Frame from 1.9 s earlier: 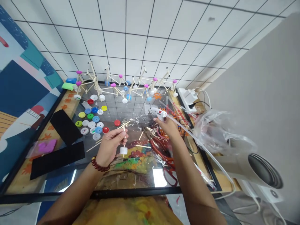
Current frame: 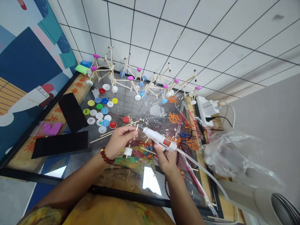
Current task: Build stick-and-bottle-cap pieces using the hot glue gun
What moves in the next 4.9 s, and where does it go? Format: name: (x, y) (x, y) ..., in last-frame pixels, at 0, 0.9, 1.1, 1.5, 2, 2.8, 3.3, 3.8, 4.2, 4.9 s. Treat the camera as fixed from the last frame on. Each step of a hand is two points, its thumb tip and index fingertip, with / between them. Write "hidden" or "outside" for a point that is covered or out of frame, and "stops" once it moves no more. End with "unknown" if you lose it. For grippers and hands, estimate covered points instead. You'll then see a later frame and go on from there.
white hot glue gun: (160, 139) (156, 147) (149, 150) (148, 150) (149, 151) (150, 151) (176, 121) (174, 122) (174, 126) (160, 124)
short glue-tipped wooden stick: (136, 129) (124, 141) (121, 151) (122, 152) (123, 153) (128, 162) (123, 155) (128, 146) (135, 149) (127, 145)
left hand: (139, 132)/(139, 131) (126, 145)/(126, 145) (122, 154)/(123, 155) (122, 154)/(123, 156) (124, 156)/(124, 157) (128, 163)/(128, 165) (124, 158)/(124, 159) (130, 151)/(131, 151) (136, 151)/(137, 148) (127, 145)/(125, 142)
right hand: (157, 144)/(155, 143) (153, 152)/(154, 154) (150, 155)/(150, 156) (149, 155)/(147, 154) (149, 155)/(149, 156) (151, 156)/(151, 157) (171, 124)/(171, 123) (169, 131)/(172, 127) (142, 158)/(139, 149) (169, 135)/(165, 128)

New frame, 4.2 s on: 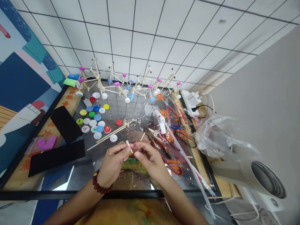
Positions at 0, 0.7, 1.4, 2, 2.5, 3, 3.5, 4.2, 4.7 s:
white hot glue gun: (160, 119) (151, 121) (154, 110) (145, 121) (149, 110) stops
short glue-tipped wooden stick: (129, 146) (122, 144) (120, 143) (123, 143) (121, 142) (123, 141) (127, 143) (133, 143) (131, 145)
left hand: (130, 148)/(131, 146) (121, 144)/(119, 142) (119, 143)/(118, 142) (123, 143)/(121, 141) (120, 142)/(119, 141) (124, 141)/(123, 139) (128, 143)/(129, 141) (129, 157)/(122, 145) (130, 155)/(123, 147)
right hand: (136, 153)/(134, 146) (161, 130)/(157, 124) (158, 118)/(156, 117) (156, 126)/(152, 122) (153, 116)/(152, 117) (153, 118)/(152, 115) (130, 149)/(127, 147) (139, 144)/(135, 144) (137, 146)/(133, 145)

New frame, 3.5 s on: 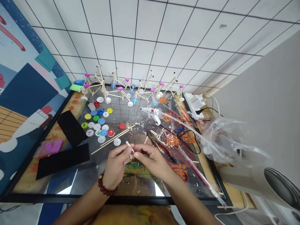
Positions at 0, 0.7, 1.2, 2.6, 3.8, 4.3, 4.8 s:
left hand: (131, 147)/(133, 146) (133, 162)/(125, 149) (133, 159)/(127, 151) (133, 158)/(129, 151) (129, 155)/(128, 150) (130, 156)/(128, 149) (128, 156)/(125, 145)
right hand: (134, 154)/(130, 152) (142, 148)/(138, 148) (141, 150)/(136, 150) (139, 151)/(136, 147) (139, 149)/(135, 148) (137, 149)/(135, 146) (139, 149)/(137, 143)

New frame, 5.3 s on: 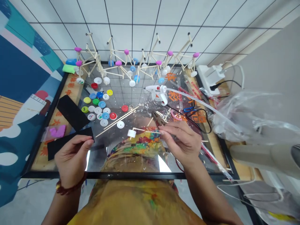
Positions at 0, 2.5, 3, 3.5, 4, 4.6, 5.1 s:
short wooden stick: (150, 122) (150, 122) (150, 122) (143, 140) (134, 161) (136, 144) (140, 150)
left hand: (95, 143)/(91, 141) (103, 161)/(103, 161) (109, 166)/(115, 163) (105, 166)/(109, 162) (108, 164)/(111, 162) stops

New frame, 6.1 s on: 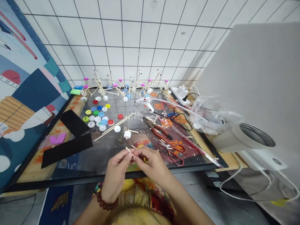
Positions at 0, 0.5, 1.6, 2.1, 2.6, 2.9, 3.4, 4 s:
short wooden stick: (136, 149) (136, 148) (157, 143) (155, 144) (155, 144) (154, 142) (152, 141) (154, 147)
medium wooden stick: (130, 152) (124, 159) (129, 152) stops
long wooden stick: (116, 125) (116, 125) (126, 118) (127, 116) (121, 128) (134, 161) (136, 163) (142, 157)
left hand: (132, 154)/(133, 151) (125, 157)/(124, 151) (121, 118)/(122, 119) (125, 119)/(123, 119) (134, 124)/(135, 121) (150, 147)/(151, 147) (154, 149)/(152, 153) (156, 151)/(154, 160)
right hand: (137, 155)/(135, 159) (140, 149)/(139, 152) (158, 147)/(154, 146) (157, 147)/(154, 147) (156, 146)/(154, 146) (153, 146)/(151, 144) (151, 145)/(149, 145) (157, 144)/(154, 145)

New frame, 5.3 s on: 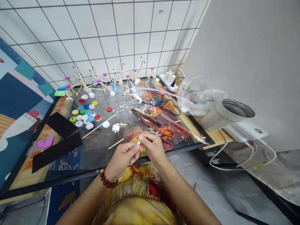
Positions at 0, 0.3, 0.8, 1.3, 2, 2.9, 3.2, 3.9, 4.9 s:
short wooden stick: (139, 142) (135, 145) (132, 151) (132, 152) (132, 138) (138, 144) (137, 144) (135, 143) (131, 142)
long wooden stick: (130, 159) (123, 169) (123, 167) (122, 171) (127, 144) (135, 150) (127, 141) (129, 123) (134, 118)
red-handled scissors: (161, 136) (161, 136) (161, 136) (161, 136) (165, 137) (152, 128) (184, 151) (166, 138) (156, 144)
left hand: (142, 145)/(143, 152) (137, 147)/(138, 156) (134, 151)/(134, 164) (134, 154)/(134, 164) (129, 143)/(128, 154) (137, 150)/(140, 153) (131, 174)/(138, 172) (139, 144)/(142, 147) (137, 147)/(137, 154)
right hand: (139, 138)/(137, 138) (136, 138)/(134, 141) (131, 145)/(130, 145) (129, 145)/(130, 149) (170, 142)/(170, 141) (140, 141)/(148, 130) (146, 144)/(162, 142) (153, 140)/(159, 134) (149, 151)/(153, 141)

